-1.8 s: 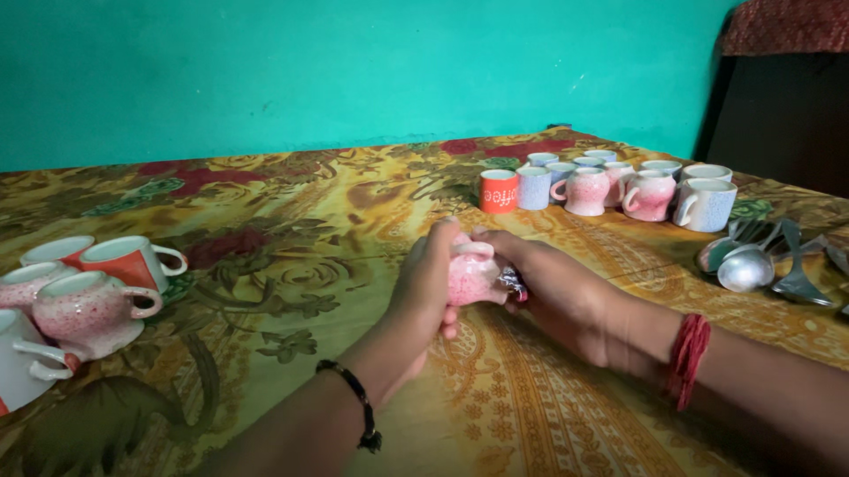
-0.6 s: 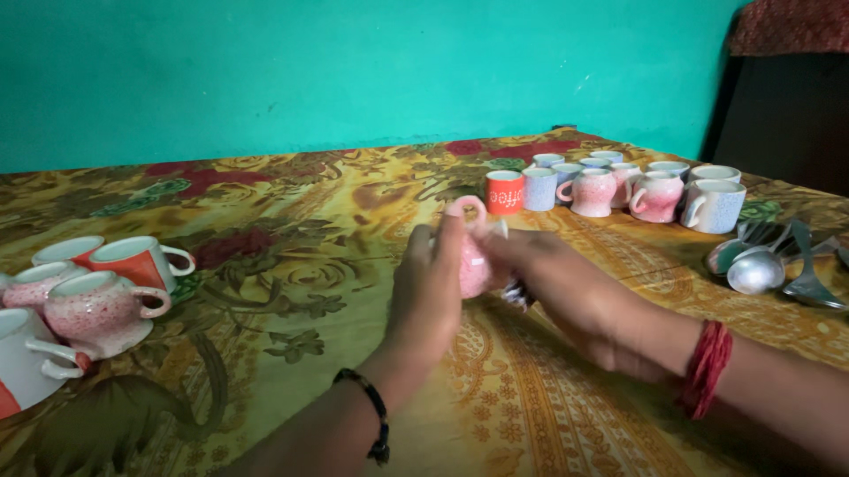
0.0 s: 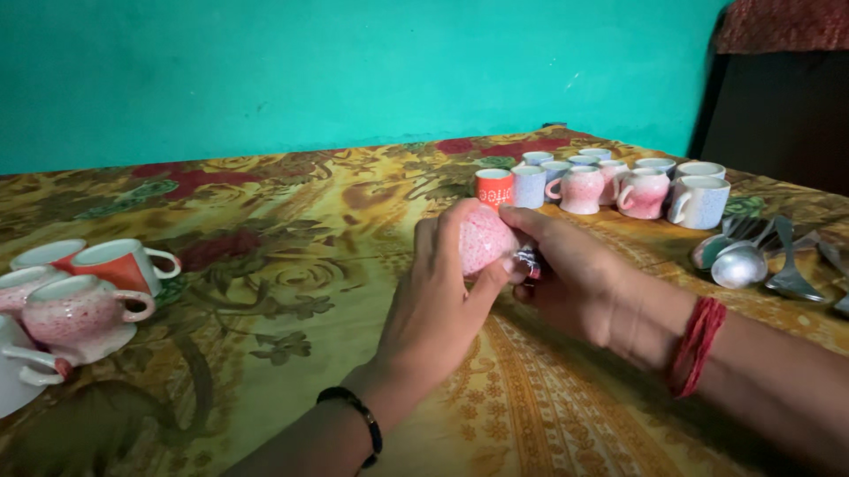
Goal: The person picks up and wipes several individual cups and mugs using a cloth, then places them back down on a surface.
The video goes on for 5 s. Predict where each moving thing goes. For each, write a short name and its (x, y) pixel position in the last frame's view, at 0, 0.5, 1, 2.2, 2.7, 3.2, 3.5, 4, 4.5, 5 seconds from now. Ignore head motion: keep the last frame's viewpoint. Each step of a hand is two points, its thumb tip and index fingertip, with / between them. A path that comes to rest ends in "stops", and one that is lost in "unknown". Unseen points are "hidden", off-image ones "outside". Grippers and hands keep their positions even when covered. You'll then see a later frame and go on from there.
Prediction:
pink speckled ceramic cup: (484, 241) (474, 265) (496, 250) (488, 252) (491, 263) (494, 264) (501, 259) (501, 252) (463, 259) (469, 273)
maroon and white checked cloth: (527, 264) (522, 286) (539, 284) (532, 277) (534, 282) (537, 281) (549, 288) (552, 295) (527, 257) (485, 252)
left hand: (505, 266)/(471, 199) (464, 215)/(473, 268) (514, 269)/(462, 239) (489, 222)/(463, 250) (470, 216)/(480, 267) (514, 242)/(479, 243) (537, 270)/(492, 241) (542, 262)/(498, 245) (496, 267)/(435, 240) (513, 300)/(463, 255)
right hand: (508, 214)/(502, 231) (483, 213)/(472, 264) (517, 209)/(501, 228) (502, 218)/(475, 242) (505, 218)/(491, 244) (513, 224)/(499, 244) (523, 211)/(503, 243) (532, 212)/(513, 232) (530, 213)/(535, 234) (473, 274)/(490, 238)

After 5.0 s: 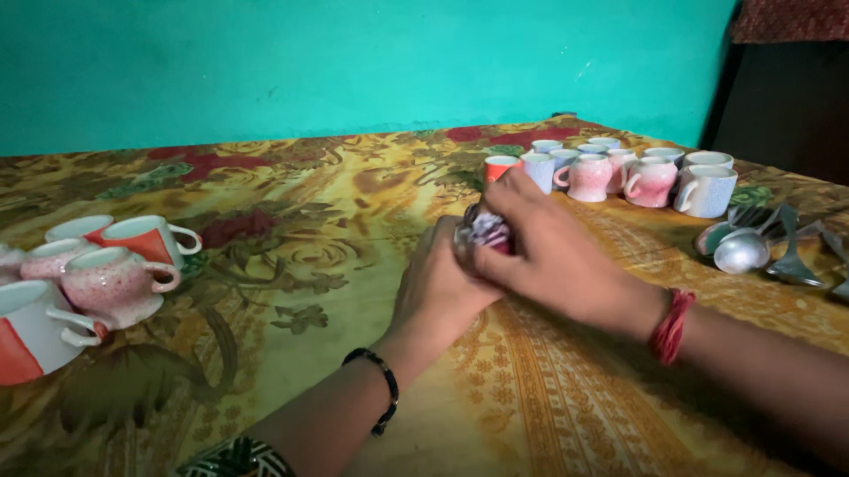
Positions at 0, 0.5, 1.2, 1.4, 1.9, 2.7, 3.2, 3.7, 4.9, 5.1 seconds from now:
pink speckled ceramic cup: (472, 252) (479, 263) (487, 276) stops
maroon and white checked cloth: (488, 231) (470, 247) (478, 237) (482, 228) (479, 229) (485, 237) (490, 234) (488, 237) (481, 238) (474, 229)
left hand: (514, 277)/(467, 236) (519, 277)/(491, 242) (525, 299)/(498, 261) (529, 295)/(476, 251) (525, 292)/(470, 251) (529, 292)/(489, 260) (533, 293)/(481, 254) (538, 293)/(483, 251) (532, 297)/(489, 261) (529, 296)/(479, 249)
right hand: (477, 252)/(493, 218) (467, 266)/(466, 226) (478, 251)/(475, 228) (486, 244)/(491, 231) (481, 244)/(473, 225) (481, 253)/(468, 231) (488, 250)/(489, 231) (490, 253)/(495, 232) (471, 252)/(484, 235) (470, 239)/(478, 219)

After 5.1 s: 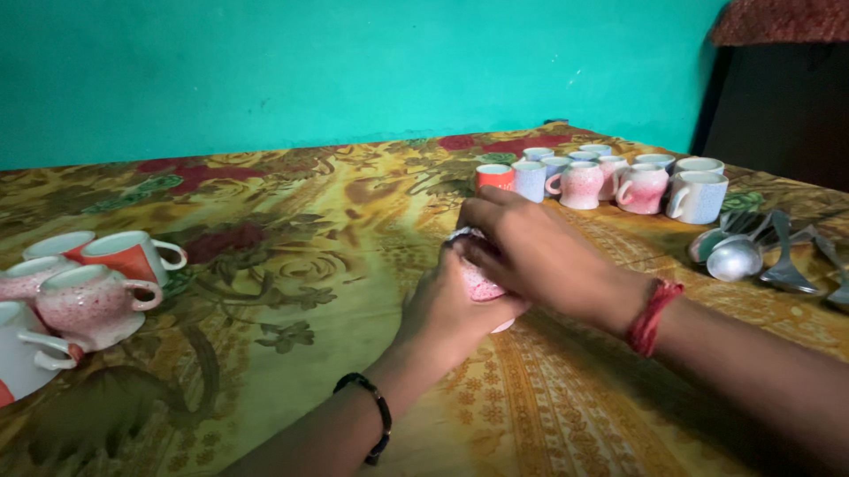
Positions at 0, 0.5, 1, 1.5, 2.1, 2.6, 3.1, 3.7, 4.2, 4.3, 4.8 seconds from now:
maroon and white checked cloth: (468, 238) (456, 244) (457, 247) (479, 241) (466, 244) (474, 251) (481, 244) stops
left hand: (526, 307)/(474, 258) (523, 306)/(482, 269) (526, 308)/(493, 280) (536, 307)/(484, 260) (528, 308)/(490, 268) (529, 309)/(485, 262) (533, 305)/(487, 262) (532, 303)/(471, 259) stops
right hand: (464, 250)/(472, 228) (449, 258)/(458, 241) (450, 263)/(455, 240) (468, 257)/(474, 237) (471, 263)/(465, 235) (463, 263)/(462, 248) (466, 264)/(469, 232) (470, 257)/(471, 230) (470, 256)/(474, 233) (477, 253)/(487, 230) (476, 254)/(488, 231)

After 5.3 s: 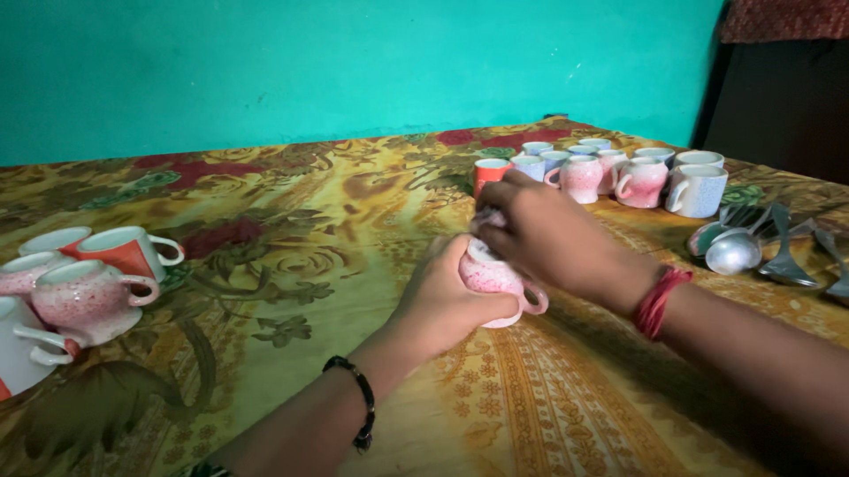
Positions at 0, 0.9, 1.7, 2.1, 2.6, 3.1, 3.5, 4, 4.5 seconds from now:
pink speckled ceramic cup: (492, 281) (476, 275) (468, 269) (481, 281) (477, 276) (476, 289) (480, 283) stops
maroon and white checked cloth: (490, 220) (523, 254) (527, 258) (533, 257) (532, 258) (524, 265) (531, 261) (490, 203) (482, 232)
left hand: (513, 304)/(489, 252) (512, 280)/(456, 244) (498, 269)/(458, 237) (484, 278)/(482, 242) (502, 288)/(489, 257) (512, 298)/(463, 258) (489, 292)/(468, 239) (514, 299)/(492, 250) (517, 309)/(483, 255)
right hand: (467, 223)/(477, 206) (491, 229)/(498, 216) (497, 236)/(503, 242) (506, 231)/(502, 240) (504, 231)/(514, 241) (493, 237)/(510, 250) (498, 232)/(508, 246) (476, 217)/(469, 202) (481, 249)/(483, 220)

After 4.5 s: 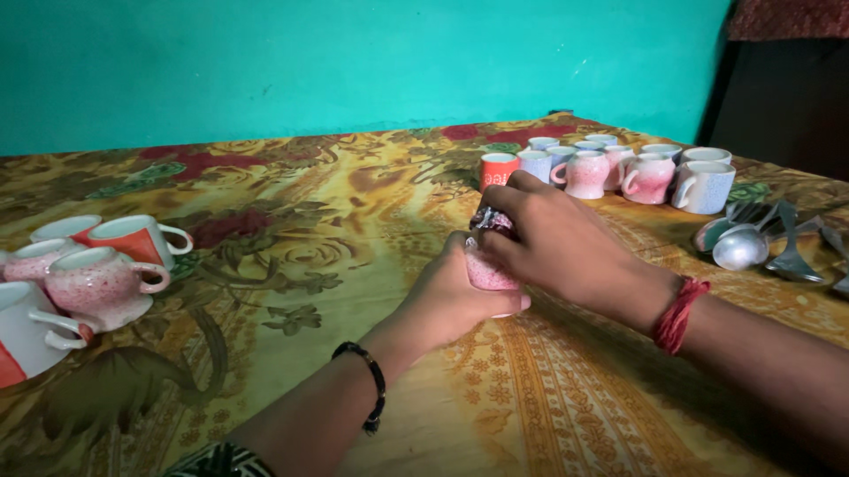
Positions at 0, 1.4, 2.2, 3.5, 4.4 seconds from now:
maroon and white checked cloth: (491, 221) (482, 223) (479, 223) (476, 231) (503, 223)
left hand: (525, 300)/(491, 246) (519, 303)/(484, 247) (522, 303)/(490, 253) (525, 305)/(504, 265) (522, 304)/(479, 251)
right hand: (490, 239)/(493, 210) (482, 240)/(473, 214) (487, 219)/(495, 216) (480, 243)/(469, 223) (497, 241)/(512, 229)

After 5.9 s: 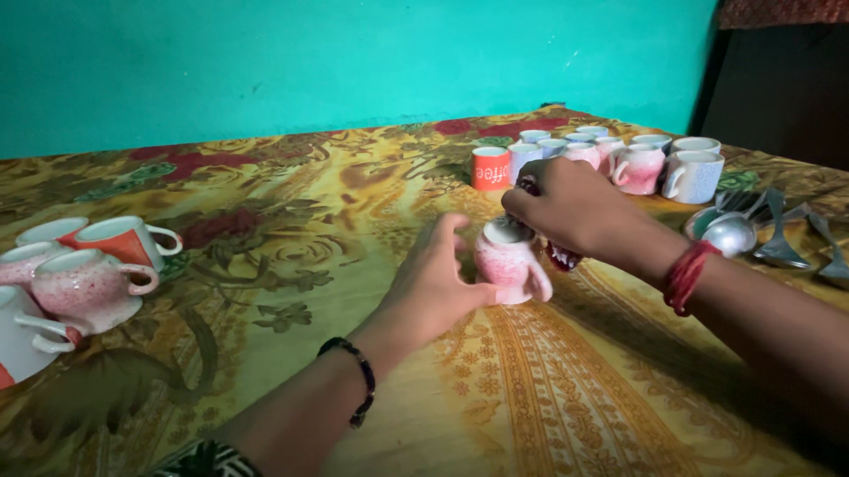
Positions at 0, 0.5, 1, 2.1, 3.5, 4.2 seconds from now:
pink speckled ceramic cup: (507, 262) (506, 262) (511, 255) (508, 249) (473, 243) (500, 233)
maroon and white checked cloth: (547, 236) (545, 241) (557, 265) (523, 189) (477, 193) (534, 225)
left hand: (497, 295)/(463, 226) (535, 284)/(498, 259) (542, 290)/(499, 231) (538, 249)/(477, 208) (507, 261)/(491, 234) (525, 237)/(462, 199)
right hand: (514, 197)/(541, 214) (509, 196)/(522, 212) (515, 237)/(513, 254) (503, 188)/(501, 212) (468, 198)/(475, 164) (511, 188)/(504, 198)

